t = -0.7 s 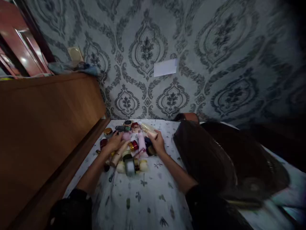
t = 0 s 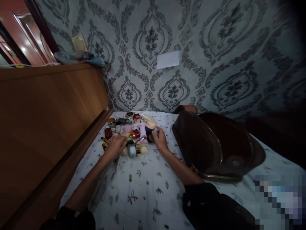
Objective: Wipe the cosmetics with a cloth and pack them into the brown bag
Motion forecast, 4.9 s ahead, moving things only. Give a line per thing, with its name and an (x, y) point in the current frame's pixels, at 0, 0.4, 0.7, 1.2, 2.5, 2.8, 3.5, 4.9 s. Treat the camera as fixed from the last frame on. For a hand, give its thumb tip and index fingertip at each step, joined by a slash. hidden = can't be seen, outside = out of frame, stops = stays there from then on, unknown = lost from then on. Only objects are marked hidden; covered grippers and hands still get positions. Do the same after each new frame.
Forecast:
white cloth: (118, 129) (119, 127) (121, 124) (150, 153) hidden hidden (143, 157) hidden
left hand: (125, 140)/(127, 138) (124, 130)/(122, 127) (123, 125)/(123, 126) (145, 143)/(145, 141) unknown
right hand: (152, 131)/(155, 126) (153, 135)/(152, 132) (153, 135)/(152, 132) (154, 134)/(155, 131) (156, 135)/(154, 133) (155, 135)/(154, 133) (153, 135)/(153, 133) (142, 120)/(143, 122)

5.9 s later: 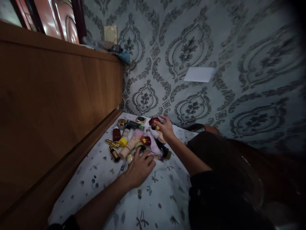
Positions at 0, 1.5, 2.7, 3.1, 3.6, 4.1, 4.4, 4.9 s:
white cloth: hidden (152, 167) hidden (152, 172) (178, 188) (165, 186) (171, 189) (176, 191)
red jar with rose-gold lid: hidden (168, 181) (169, 184) (169, 188) (177, 196) (174, 188) (179, 191) (183, 189)
left hand: (151, 165)/(153, 165) (152, 166)/(155, 162) (153, 174)/(155, 176) (155, 168)/(151, 173) (183, 192)/(178, 190) (168, 184)/(171, 179) (172, 184)/(175, 179) (175, 192)/(178, 191)

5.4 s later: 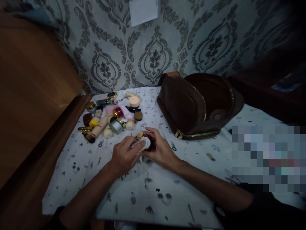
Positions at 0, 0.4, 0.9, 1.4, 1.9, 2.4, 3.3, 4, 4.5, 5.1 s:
white cloth: (144, 143) (139, 152) (131, 146) (131, 147) (133, 146) (138, 149) (131, 148) (133, 146) (132, 149) (134, 150)
red jar with rose-gold lid: (149, 142) (146, 150) (142, 144) (143, 140) (146, 137) (148, 138) (145, 141) (142, 146) (145, 139) (144, 141)
left hand: (142, 147)/(144, 143) (139, 141)/(141, 143) (135, 137)/(135, 138) (135, 137)/(134, 141) (138, 138)/(137, 142) (141, 143)/(140, 143) (133, 138)/(135, 137) (134, 138)/(136, 135) (134, 139)/(134, 141) (136, 139)/(137, 138)
right hand: (140, 152)/(143, 129) (143, 155)/(137, 133) (139, 156)/(140, 129) (139, 150)/(143, 129) (141, 144)/(147, 129) (141, 146)/(145, 131) (140, 151)/(141, 134) (140, 153)/(137, 136) (141, 147)/(143, 127) (143, 141)/(142, 132)

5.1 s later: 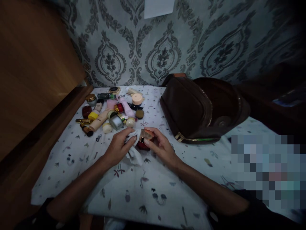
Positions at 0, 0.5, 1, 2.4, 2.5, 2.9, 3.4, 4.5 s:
left hand: (137, 137)/(138, 136) (135, 135)/(139, 129) (136, 138)/(142, 135) (138, 138)/(139, 139) (138, 139)/(140, 140) (137, 139)/(139, 141) (135, 138)/(138, 137) (139, 142)/(141, 141)
right hand: (144, 139)/(144, 130) (145, 139)/(142, 128) (143, 139)/(140, 130) (148, 133)/(142, 130) (148, 133)/(142, 131) (150, 132)/(143, 129) (147, 138)/(140, 131) (146, 139)/(141, 134)

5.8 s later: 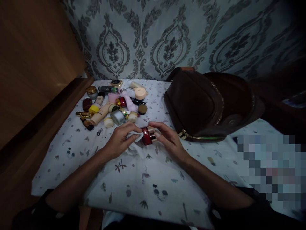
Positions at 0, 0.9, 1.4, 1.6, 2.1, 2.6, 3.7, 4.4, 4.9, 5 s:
white cloth: (136, 143) (134, 138) (129, 140) (130, 139) (134, 141) (131, 138) (131, 141) stops
red jar with rose-gold lid: (149, 135) (144, 140) (145, 136) (144, 135) (144, 142) (145, 138) (144, 143) (145, 143) (142, 143) (142, 144)
left hand: (140, 135)/(142, 134) (138, 133)/(139, 132) (135, 130)/(136, 130) (135, 130)/(136, 130) (139, 136)/(142, 136) (134, 133)/(136, 134) (136, 134)/(137, 135) stops
right hand: (155, 132)/(149, 124) (144, 148)/(143, 128) (145, 142)/(146, 129) (146, 141)/(146, 127) (143, 148)/(141, 131) (145, 144)/(144, 129) (145, 150)/(142, 135) (146, 143)/(144, 134) (146, 150)/(140, 134) (145, 152)/(140, 136)

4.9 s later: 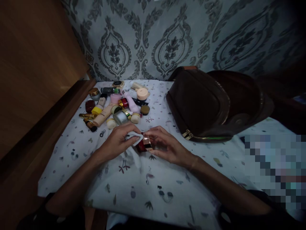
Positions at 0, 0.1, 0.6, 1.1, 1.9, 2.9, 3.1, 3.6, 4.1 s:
white cloth: (134, 144) (134, 145) (133, 141) (135, 148) (131, 148) (138, 150) (138, 147) (142, 151) (140, 147)
red jar with rose-gold lid: (146, 144) (145, 145) (146, 143) (147, 148) (148, 142) (152, 134) (151, 139) (158, 137) (166, 137)
left hand: (140, 136)/(142, 136) (140, 136)/(142, 137) (138, 138)/(139, 139) (142, 141)/(143, 140) (139, 136)/(138, 135) (142, 137)/(142, 136) (141, 136)/(141, 134) (144, 139)/(140, 133) (145, 129)/(142, 127)
right hand: (150, 151)/(144, 135) (149, 153)/(143, 137) (149, 149)/(145, 132) (150, 156)/(143, 137) (157, 147)/(149, 132) (160, 131)/(154, 127) (156, 138)/(151, 130) (164, 146)/(153, 128) (174, 150)/(158, 127)

